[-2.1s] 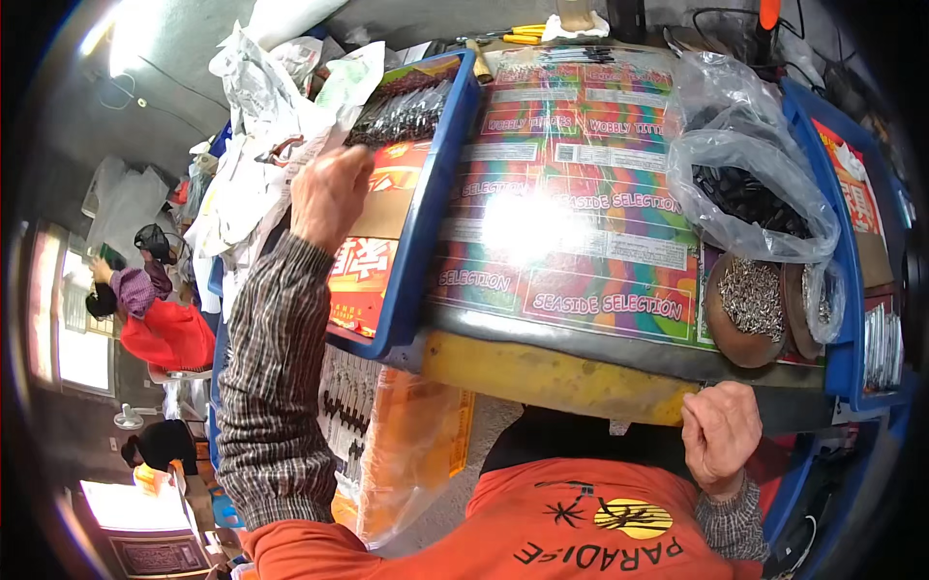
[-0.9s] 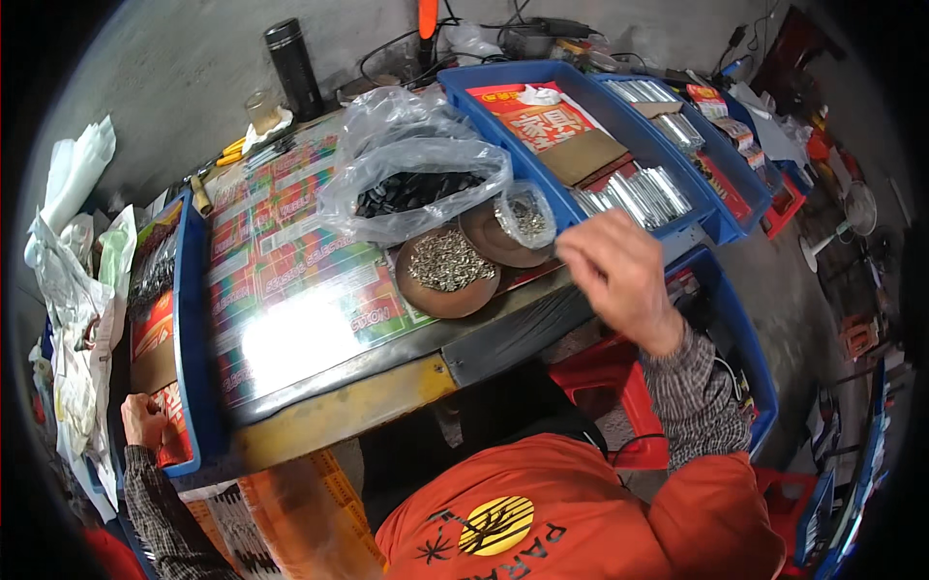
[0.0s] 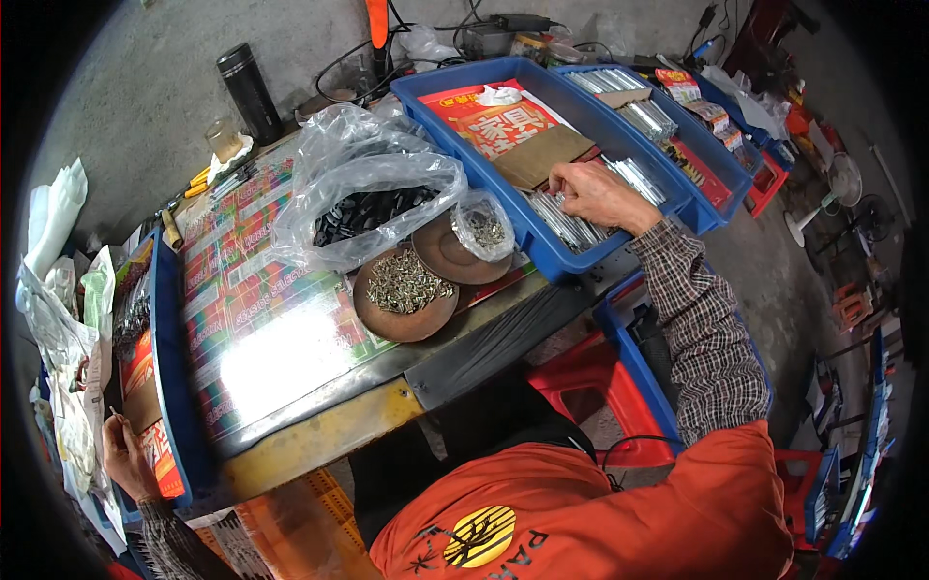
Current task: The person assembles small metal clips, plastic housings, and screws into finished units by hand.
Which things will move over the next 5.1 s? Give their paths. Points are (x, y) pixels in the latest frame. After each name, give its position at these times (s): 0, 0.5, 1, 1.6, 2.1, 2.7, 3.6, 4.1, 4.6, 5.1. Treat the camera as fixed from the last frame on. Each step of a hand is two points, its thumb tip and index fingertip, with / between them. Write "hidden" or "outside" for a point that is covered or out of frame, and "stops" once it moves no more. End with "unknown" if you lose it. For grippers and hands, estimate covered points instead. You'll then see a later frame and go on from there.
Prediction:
slim metal clip strip: (115, 415) (179, 420) (336, 444) (398, 459) (402, 451) (404, 447) (294, 343) (314, 349) (381, 417) (377, 404)
slim metal clip strip: hidden (578, 204) (500, 337) (413, 453) (412, 450) (413, 446) (313, 334) (321, 354) (384, 413) (380, 405)
left hand: (123, 422)/(123, 420) (197, 437)/(188, 422) (338, 444)/(333, 429) (395, 457)/(397, 442) (403, 456)/(405, 442) (405, 455)/(407, 441) (300, 355)/(304, 340) (314, 357)/(321, 348) (391, 433)/(392, 420) (382, 414)/(369, 403)
right hand: (571, 202)/(559, 190) (575, 206)/(582, 200) (488, 354)/(495, 342) (415, 465)/(380, 427) (415, 465)/(379, 427) (419, 467)/(379, 426) (324, 376)/(283, 314) (329, 390)/(286, 326) (383, 426)/(377, 415) (379, 404)/(373, 389)

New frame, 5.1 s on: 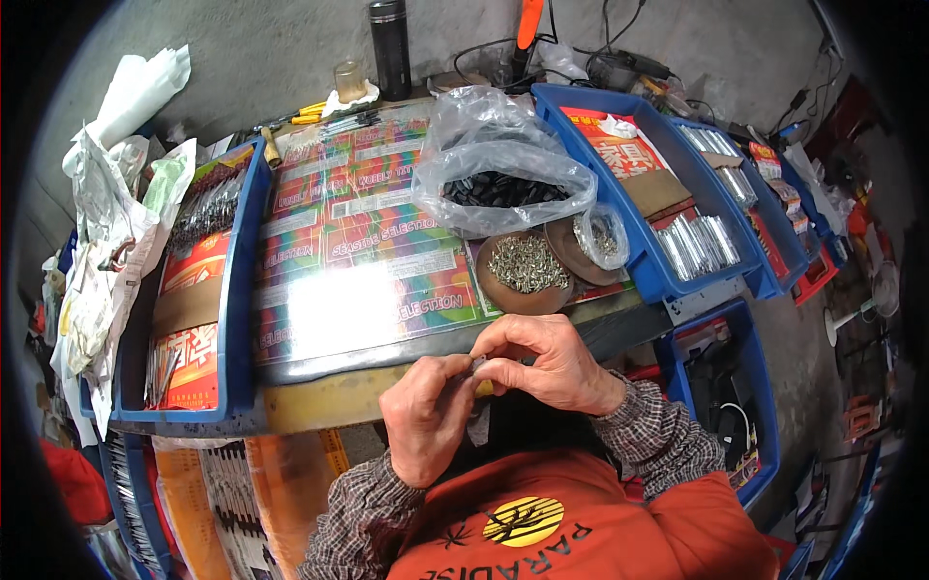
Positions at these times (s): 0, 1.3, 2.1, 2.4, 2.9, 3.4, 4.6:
slim metal clip strip: (475, 367) (453, 367) (448, 379) (459, 391) (482, 412) (487, 425) (500, 460)
slim metal clip strip: (478, 368) (456, 371) (451, 383) (461, 394) (485, 416) (489, 428) (502, 463)
black plastic housing: hidden hidden hidden hidden (500, 400) (499, 413) (510, 457)
left hand: (472, 379)/(466, 364) (445, 383)/(444, 370) (438, 388)/(437, 381) (448, 402)/(446, 392) (470, 427)/(470, 412) (479, 435)/(480, 421) (493, 470)/(495, 457)
right hand: (481, 366)/(476, 350) (529, 202)/(537, 195) (532, 193)/(538, 181) (513, 332)/(506, 310) (512, 396)/(500, 382) (507, 407)/(496, 400) (509, 466)/(503, 450)

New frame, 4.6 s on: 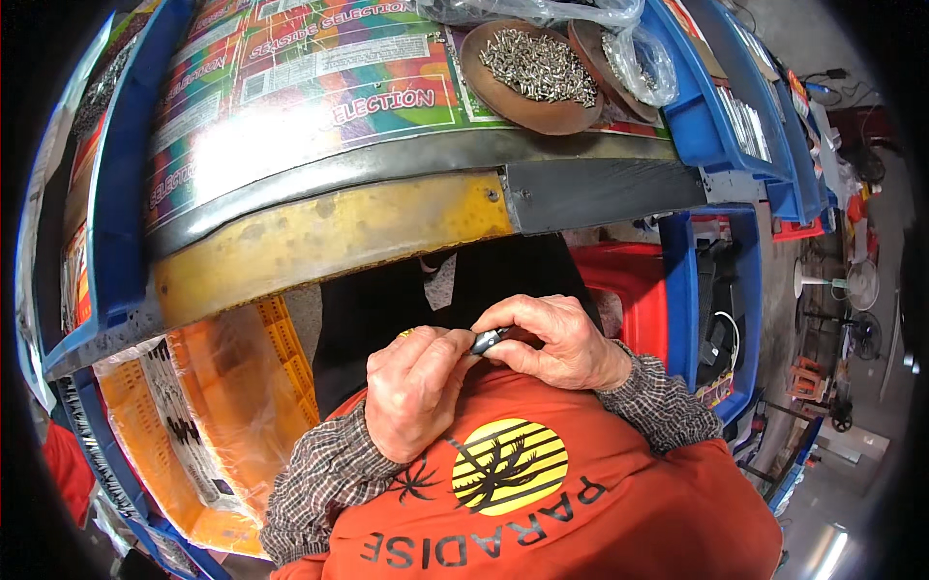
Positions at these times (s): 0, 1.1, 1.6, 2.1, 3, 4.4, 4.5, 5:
black plastic housing: (489, 339) (491, 347) (490, 343) (493, 349) (492, 342) (458, 280) stops
left hand: (465, 356)/(469, 340) (472, 359)/(471, 343) (469, 358)/(469, 344) (471, 364)/(471, 348) (469, 355)/(471, 339) (431, 296)/(432, 276) stops
right hand: (487, 352)/(480, 329) (491, 357)/(484, 335) (490, 353)/(486, 332) (495, 358)/(490, 338) (489, 349)/(485, 328) (538, 158)/(567, 103) (532, 158)/(559, 101) (527, 153)/(569, 84)

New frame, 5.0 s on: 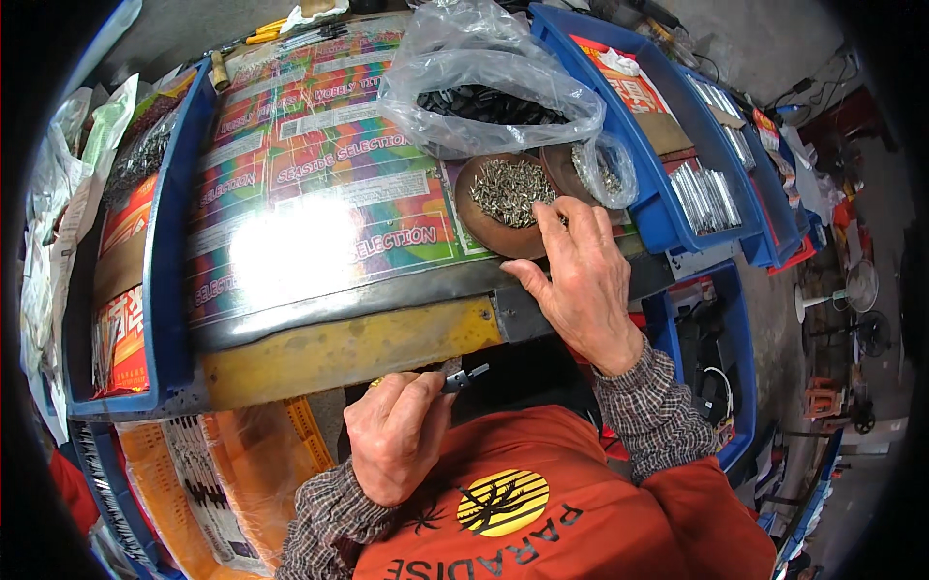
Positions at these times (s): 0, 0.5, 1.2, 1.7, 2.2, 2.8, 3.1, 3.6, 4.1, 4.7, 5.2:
black plastic housing: (459, 380) (460, 384) (463, 381) (466, 380) (474, 392) (476, 398) (473, 397) (476, 399) (491, 391) (463, 375) (463, 378)
small silver screw: hidden hidden hidden (534, 251) (478, 386) hidden hidden hidden hidden hidden hidden
right hand: (513, 266)/(543, 204) (520, 262)/(525, 207) (533, 265)/(541, 228) (542, 258)/(545, 244) (485, 386)/(490, 374) (487, 390)/(490, 379) (491, 399)/(488, 384) (487, 402)/(485, 383) (501, 371)/(503, 363) (522, 267)/(536, 231) (521, 261)/(533, 243)

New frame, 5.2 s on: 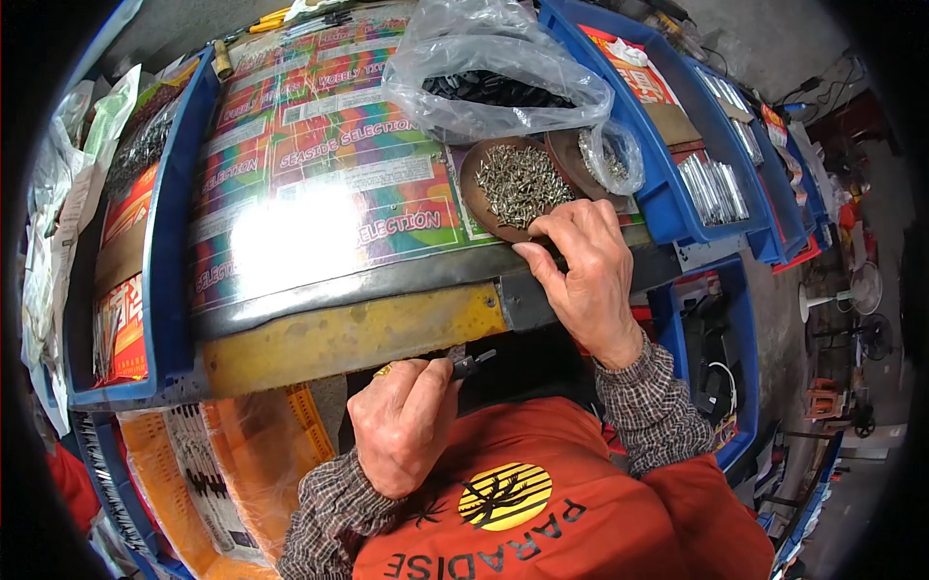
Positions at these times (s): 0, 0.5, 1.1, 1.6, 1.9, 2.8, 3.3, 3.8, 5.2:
black plastic housing: (466, 365) (464, 370) (468, 376) (467, 382) (464, 379) (417, 315) (307, 75) (325, 46) hidden
small silver screw: hidden (530, 239) (475, 374) hidden hidden hidden hidden hidden hidden
left hand: (443, 384)/(446, 367) (444, 384)/(444, 371) (455, 391)/(450, 377) (456, 395)/(454, 377) (448, 392)/(450, 377) (397, 331)/(393, 324) (295, 91)/(292, 75) (305, 52)/(312, 42) (223, 62)/(223, 57)
right hand: (527, 248)/(539, 229) (542, 240)/(545, 229) (485, 373)/(491, 365) (484, 386)/(484, 372) (486, 388)/(475, 380) (517, 322)/(516, 313) (501, 345)/(494, 321) (508, 389)/(496, 346) (505, 343)/(502, 324)

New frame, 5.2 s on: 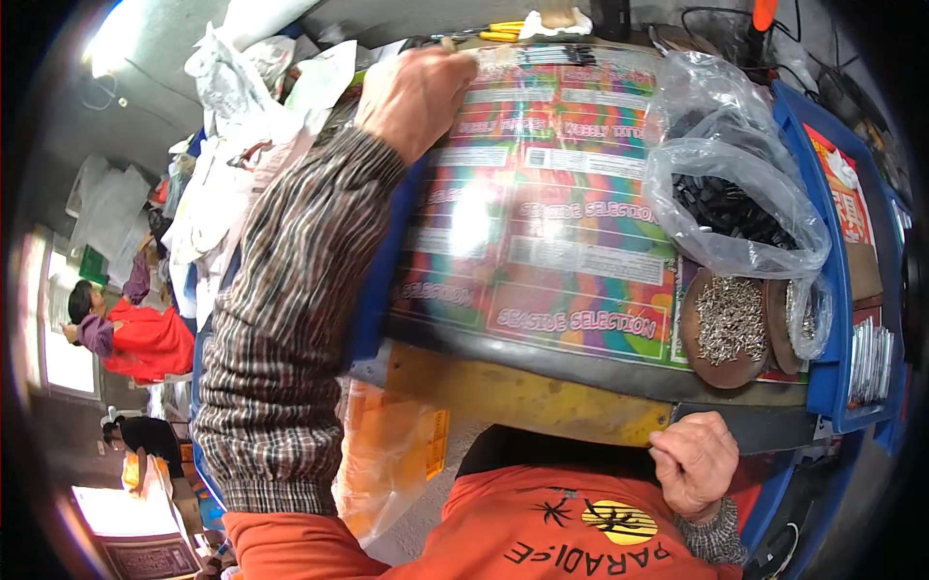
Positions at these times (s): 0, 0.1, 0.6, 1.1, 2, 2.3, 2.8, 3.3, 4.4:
slim metal clip strip: hidden hidden hidden hidden hidden hidden (374, 289) (413, 340) (536, 380)
left hand: (464, 79)/(463, 74) (413, 118)/(412, 114) (306, 258)/(305, 256) (311, 252)/(298, 251) (279, 238)/(278, 220) (312, 253)/(314, 232) (360, 300)/(366, 282) (424, 351)/(438, 346) (526, 398)/(527, 385)
right hand: (651, 449)/(657, 435) (651, 441)/(658, 430) (665, 422)/(666, 418) (662, 425)/(667, 421) (844, 318)/(839, 296) (839, 323)/(835, 302) (839, 327)/(841, 307) (847, 332)/(854, 307) (881, 340)/(884, 353)

